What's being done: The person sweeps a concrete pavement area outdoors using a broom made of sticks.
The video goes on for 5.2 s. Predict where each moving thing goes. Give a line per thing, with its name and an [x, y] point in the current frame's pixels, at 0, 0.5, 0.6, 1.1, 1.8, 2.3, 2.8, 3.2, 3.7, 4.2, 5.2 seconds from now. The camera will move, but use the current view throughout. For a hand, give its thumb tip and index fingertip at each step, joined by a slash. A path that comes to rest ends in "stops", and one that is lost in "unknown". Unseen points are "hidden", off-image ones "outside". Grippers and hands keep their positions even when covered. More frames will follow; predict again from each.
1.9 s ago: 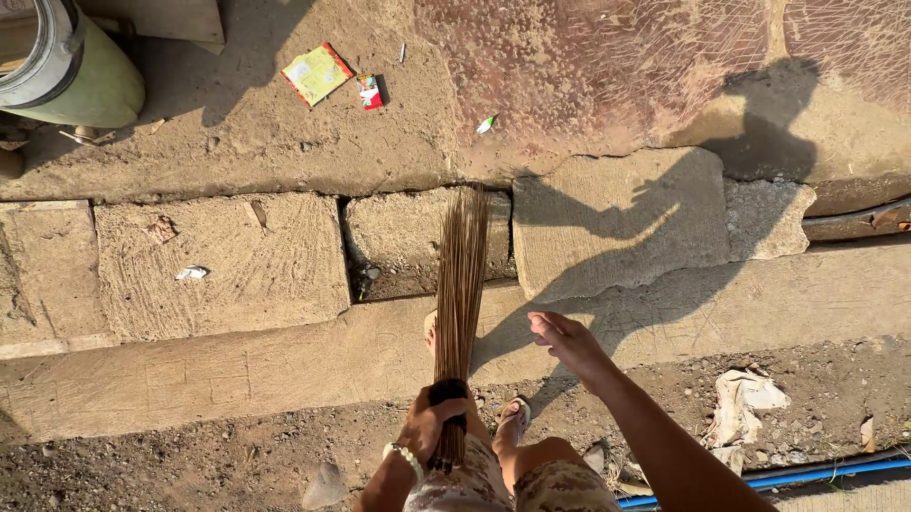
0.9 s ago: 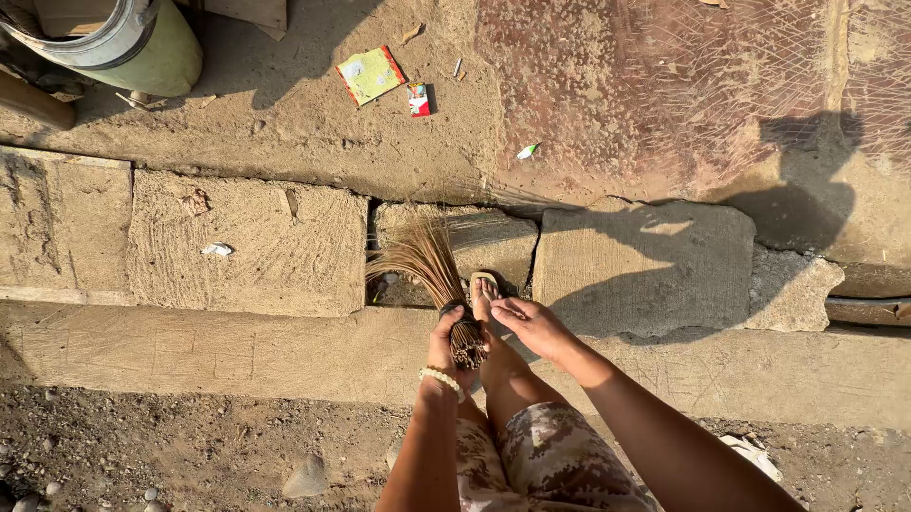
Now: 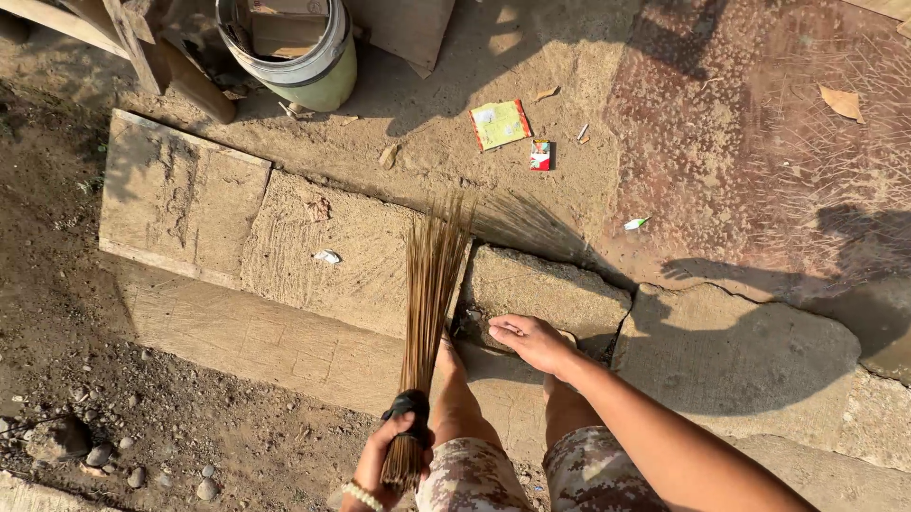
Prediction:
stick broom: [424, 338] [432, 281] [422, 276] [330, 222] [309, 158] [228, 144] [443, 62] [443, 56] [473, 49] outside outside
crumpled white paper scrap: [327, 256] [582, 216] [650, 205] [746, 216] stops
left hand: [410, 415]/[418, 414] [419, 328]/[431, 338] [384, 345]/[401, 354] [337, 249]/[350, 260] [320, 179]/[328, 195] [249, 160]/[257, 176] [383, 85]/[389, 114] [424, 72]/[419, 96] [437, 60]/[429, 94] [511, 6]/[499, 48] outside
right hand: [494, 330]/[492, 324] [415, 288]/[421, 282] [404, 286]/[410, 277] [401, 220]/[407, 219] [404, 146]/[411, 147] [410, 105]/[413, 110] [418, 43]/[434, 54] [453, 37]/[456, 47] outside outside outside

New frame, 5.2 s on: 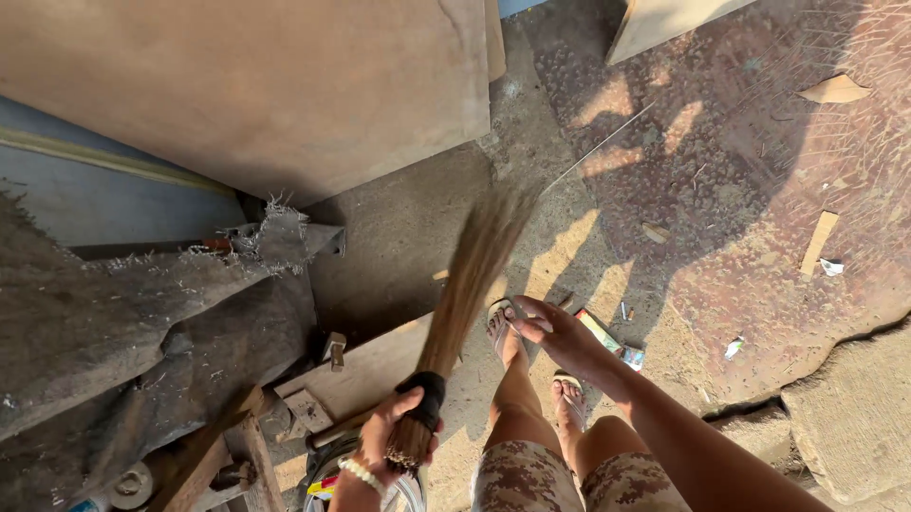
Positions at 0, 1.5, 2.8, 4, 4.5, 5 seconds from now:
stick broom: [451, 327] [344, 297] [530, 363] [603, 494] outside [711, 448]
yellow-green snack wrapper: [596, 331] [596, 331] [596, 331] [596, 331] outside outside
long thin pale stick: [598, 146] [742, 140] stops
left hand: [415, 382]/[424, 389] [354, 336]/[362, 345] [571, 404]/[553, 405] [625, 507]/[629, 502] outside outside
right hand: [521, 323]/[520, 298] [516, 271]/[513, 251] [726, 310]/[698, 291] [744, 413]/[718, 379] [793, 442]/[762, 409] [869, 438]/[830, 409]

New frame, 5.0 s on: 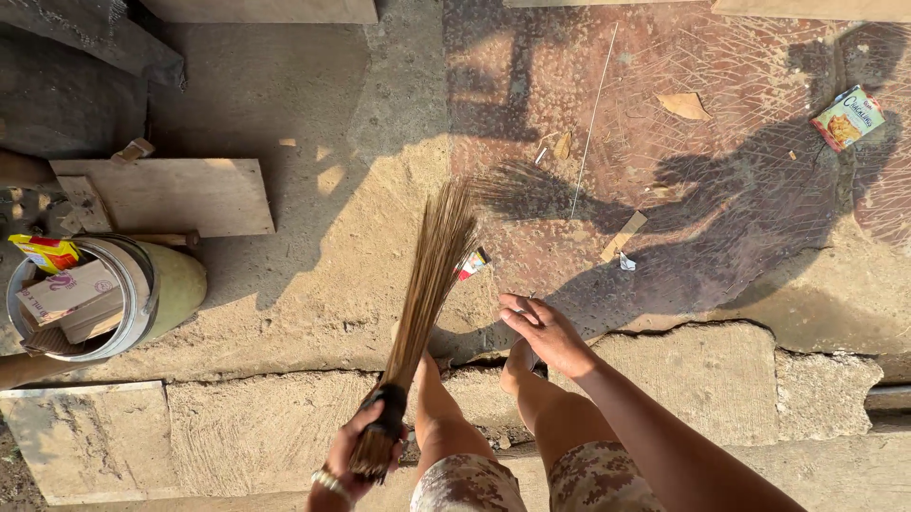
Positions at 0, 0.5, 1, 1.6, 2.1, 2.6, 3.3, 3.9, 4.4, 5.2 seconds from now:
stick broom: [416, 324] [515, 336] [422, 439] [370, 416] [444, 326] [489, 223] [481, 173] [398, 132] [330, 136] outside
red and white cigarette pack: [473, 262] [485, 261] [889, 149] stops
crumpled brown dry leaf: hidden [459, 361] [559, 267] [649, 184] [642, 181] stops
left hand: [384, 405]/[391, 404] [527, 383]/[536, 396] [441, 450]/[450, 465] [375, 448]/[382, 452] [424, 385]/[438, 390] [468, 273]/[473, 293] [478, 222]/[477, 238] [417, 155]/[421, 180] [300, 165]/[312, 183] outside/[373, 7]
right hand: [506, 314]/[503, 299] [533, 322]/[528, 308] [532, 322]/[526, 308] [535, 322]/[528, 307] [511, 303]/[508, 287] [470, 232]/[472, 223] [438, 175]/[445, 171] [455, 83]/[458, 90] [491, 36]/[491, 43] outside

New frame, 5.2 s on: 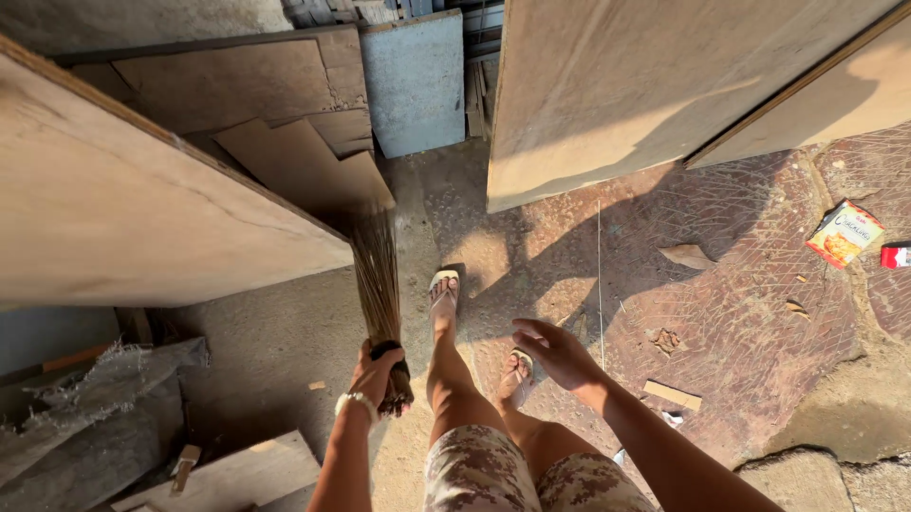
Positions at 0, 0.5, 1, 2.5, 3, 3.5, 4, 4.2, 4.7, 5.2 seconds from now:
stick broom: [380, 306] [388, 233] [402, 195] [509, 54] [403, 159] [382, 193] [384, 220] [372, 196] [440, 262] [430, 336]
crumpled grey paper scrap: hidden hidden hidden hidden [468, 202] hidden hidden hidden hidden [448, 232]
left hand: [407, 359]/[393, 351] [394, 275]/[384, 261] [403, 239]/[389, 219] [452, 113]/[478, 83] [384, 148]/[392, 122] [350, 220]/[358, 208] [350, 253]/[353, 232] [370, 258]/[361, 236] [453, 318]/[445, 304] [451, 390]/[435, 380]
right hand: [515, 336]/[513, 321] [445, 239]/[451, 223] [453, 207]/[460, 200] [471, 83]/[509, 65] [471, 82]/[504, 60] [468, 84]/[495, 68] [465, 92]/[486, 87] [463, 107]/[477, 109] [494, 228]/[498, 219] [551, 318]/[550, 304]

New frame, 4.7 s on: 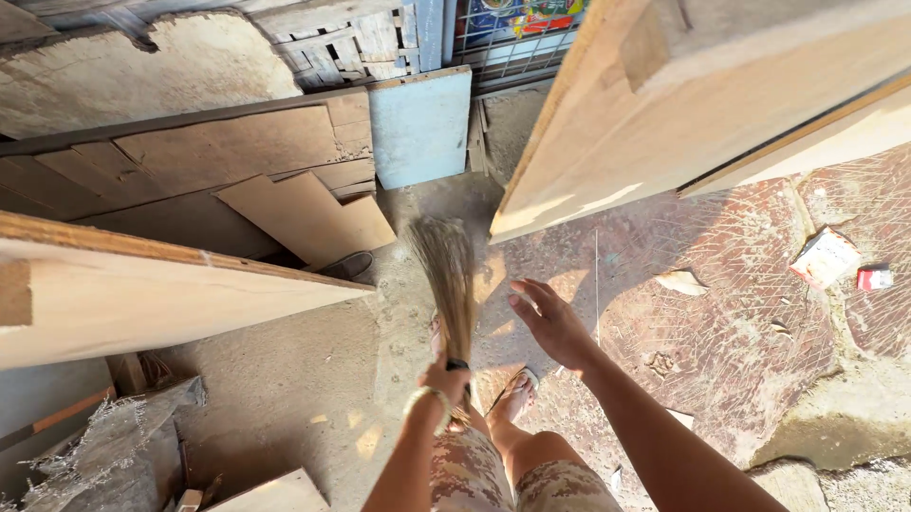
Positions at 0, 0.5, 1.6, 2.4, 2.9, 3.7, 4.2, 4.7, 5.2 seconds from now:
stick broom: [453, 313] [446, 389] outside [357, 487] [313, 452] [447, 345] [436, 319] [421, 262] [411, 216]
crumpled grey paper scrap: hidden [447, 259] [604, 360] stops
left hand: [469, 372]/[458, 353] [469, 446]/[450, 430] outside outside/[379, 506] [304, 505]/[312, 498] [459, 387]/[454, 392] [448, 364]/[434, 362] [413, 322]/[401, 298] [412, 282]/[398, 251]
right hand: [515, 298]/[515, 281] [568, 380]/[564, 360] [433, 466]/[443, 426] [382, 454]/[396, 387] [435, 442]/[448, 370] [504, 426]/[509, 354] [498, 390]/[508, 324] [456, 303]/[455, 241] [454, 283]/[446, 227]

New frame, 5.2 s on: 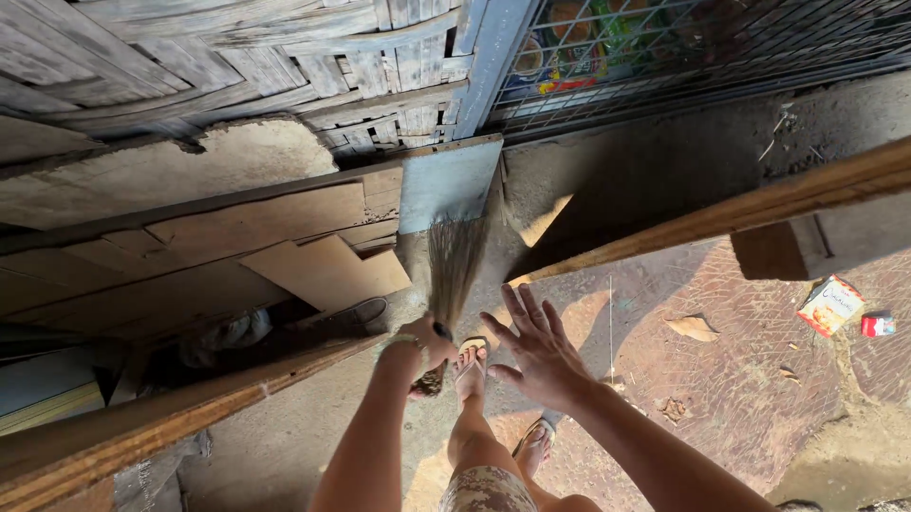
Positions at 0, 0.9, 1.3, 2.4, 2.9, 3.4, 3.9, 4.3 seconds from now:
stick broom: [447, 299] [424, 353] [433, 353] [454, 475] [636, 448] [749, 410] [617, 405] [771, 378]
left hand: [451, 372]/[432, 331] [446, 438]/[413, 393] [457, 430]/[422, 392] outside/[456, 511] outside [714, 434]/[713, 441] [633, 434]/[625, 442] [747, 425]/[718, 431]
right hand: [491, 369]/[483, 311] [501, 337]/[500, 289] [534, 351]/[530, 300] [671, 424]/[666, 384] [693, 424]/[696, 390] [717, 431]/[719, 398] [723, 437]/[717, 408] [800, 429]/[793, 406]

